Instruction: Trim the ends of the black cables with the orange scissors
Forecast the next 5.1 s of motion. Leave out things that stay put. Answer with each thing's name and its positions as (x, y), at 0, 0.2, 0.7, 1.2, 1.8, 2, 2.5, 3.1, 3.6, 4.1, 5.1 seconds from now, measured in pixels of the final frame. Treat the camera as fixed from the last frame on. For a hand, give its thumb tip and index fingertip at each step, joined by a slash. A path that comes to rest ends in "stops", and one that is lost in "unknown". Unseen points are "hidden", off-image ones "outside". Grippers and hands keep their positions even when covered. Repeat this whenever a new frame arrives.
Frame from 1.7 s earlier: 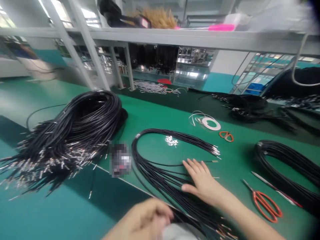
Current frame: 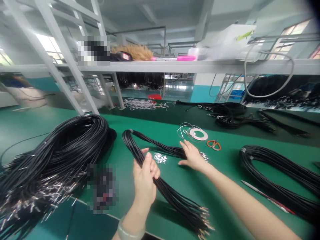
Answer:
large orange-handled scissors: (255, 213) (255, 213) (255, 213) (255, 213) (255, 213) (255, 213) (255, 213) (255, 213) (255, 213) (249, 204) (222, 197)
thin tied bundle of black cables: (126, 136) (131, 116) (125, 106) (134, 140) (134, 149) (134, 151) (128, 156) (134, 155) (133, 155) stops
left hand: (153, 154)/(149, 150) (157, 152)/(155, 144) (147, 129)/(150, 129) (165, 130)/(166, 130) (151, 174)/(154, 168) (150, 179)/(150, 175) (149, 183)/(150, 180) (170, 189)/(168, 198) (175, 189)/(176, 181) (178, 196)/(184, 194) (198, 207)/(202, 207)
right hand: (180, 162)/(180, 144) (180, 150)/(182, 146) (200, 144)/(204, 145) (178, 169)/(177, 167) (170, 192)/(169, 188) (168, 192)/(163, 185) (156, 171)/(150, 161) (190, 161)/(188, 154) (196, 201)/(190, 182) (246, 197)/(238, 189) (209, 190)/(208, 183)

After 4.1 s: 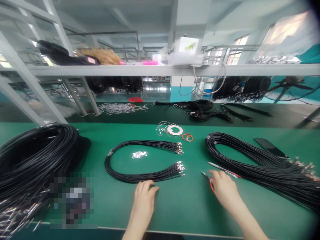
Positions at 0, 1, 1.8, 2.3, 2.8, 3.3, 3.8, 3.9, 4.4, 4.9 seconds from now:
large orange-handled scissors: (211, 183) (187, 181) (190, 181) (181, 188) (184, 203) (182, 207) (183, 209) (182, 209) (182, 210) (183, 207)
single black cable: hidden (133, 187) (132, 202) (132, 199) (129, 202) (131, 198) (131, 199) (131, 199) (128, 203) (132, 198)
left hand: (155, 192)/(160, 189) (173, 197)/(177, 196) (165, 198)/(170, 194) (170, 194)/(171, 194) (168, 199)/(171, 196) (171, 200)/(175, 202) (172, 201)/(173, 205) (171, 201)/(173, 205) (170, 202)/(174, 203) (170, 199)/(174, 203)
right hand: (211, 178)/(206, 173) (181, 179)/(181, 173) (182, 177)/(181, 172) (176, 179)/(175, 182) (175, 208)/(178, 204) (173, 213)/(178, 208) (173, 214)/(179, 211) stops

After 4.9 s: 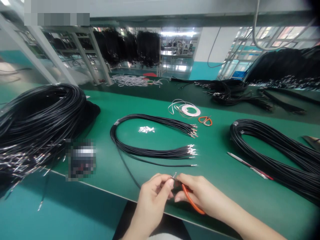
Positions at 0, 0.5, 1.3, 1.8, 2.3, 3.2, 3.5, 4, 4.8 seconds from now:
large orange-handled scissors: (190, 197) (198, 180) (198, 181) (189, 193) (189, 193) (190, 193) (190, 194) (199, 183) (199, 180)
left hand: (172, 180)/(176, 185) (176, 181)/(178, 183) (178, 178)/(182, 181) (175, 177)/(179, 179) (174, 178)/(179, 180) (174, 177)/(178, 187) (174, 178)/(178, 186) (174, 175)/(176, 179) (178, 176)/(178, 182)
right hand: (174, 196)/(179, 194) (179, 175)/(184, 168) (183, 172)/(185, 169) (174, 190)/(178, 183) (174, 188)/(180, 186) (175, 193)/(178, 188) (176, 194)/(179, 192) (179, 184)/(182, 176) (180, 176)/(186, 166)

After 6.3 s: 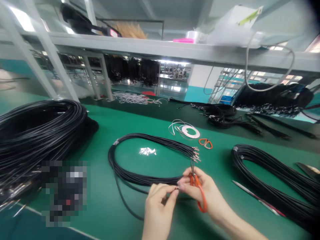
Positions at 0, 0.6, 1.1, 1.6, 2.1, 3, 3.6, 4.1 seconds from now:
large orange-handled scissors: (198, 187) (149, 153) (175, 180) (185, 197) (189, 227) (182, 183) (180, 195) (177, 193)
single black cable: (123, 199) (115, 194) (116, 199) (121, 207) (110, 228) (112, 194) stops
left hand: (178, 191)/(179, 191) (157, 180)/(159, 183) (163, 191)/(166, 197) (170, 211)/(165, 208) outside/(159, 239) (151, 178)/(153, 182) (155, 181)/(157, 183) (155, 181)/(158, 185)
right hand: (179, 188)/(185, 177) (145, 152)/(144, 148) (161, 187)/(162, 177) (165, 210)/(166, 190) (163, 231)/(164, 206) (168, 173)/(167, 185) (165, 196)/(166, 205) (163, 192)/(166, 202)

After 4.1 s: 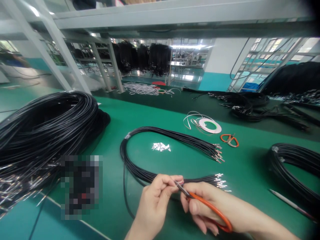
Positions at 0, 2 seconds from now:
large orange-handled scissors: (204, 205) (261, 229)
single black cable: (125, 195) (148, 218)
left hand: (172, 184)/(177, 189) outside
right hand: (186, 204)/(188, 212) (237, 225)/(232, 210)

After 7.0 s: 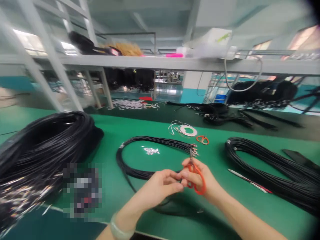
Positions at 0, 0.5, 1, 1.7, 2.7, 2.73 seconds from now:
large orange-handled scissors: (196, 175) (194, 184) (193, 191) (192, 192) (197, 179) (197, 179)
single black cable: (134, 187) (133, 180) (134, 178) stops
left hand: (184, 185)/(182, 181) (180, 174)/(181, 173) (183, 176)/(182, 179) (183, 178)/(182, 180) (185, 178)/(183, 181) (185, 178)/(183, 181)
right hand: (182, 173)/(184, 165) (182, 181)/(186, 181) (181, 188)/(184, 187) (181, 188)/(185, 189) (184, 175)/(188, 169) (184, 175)/(188, 169)

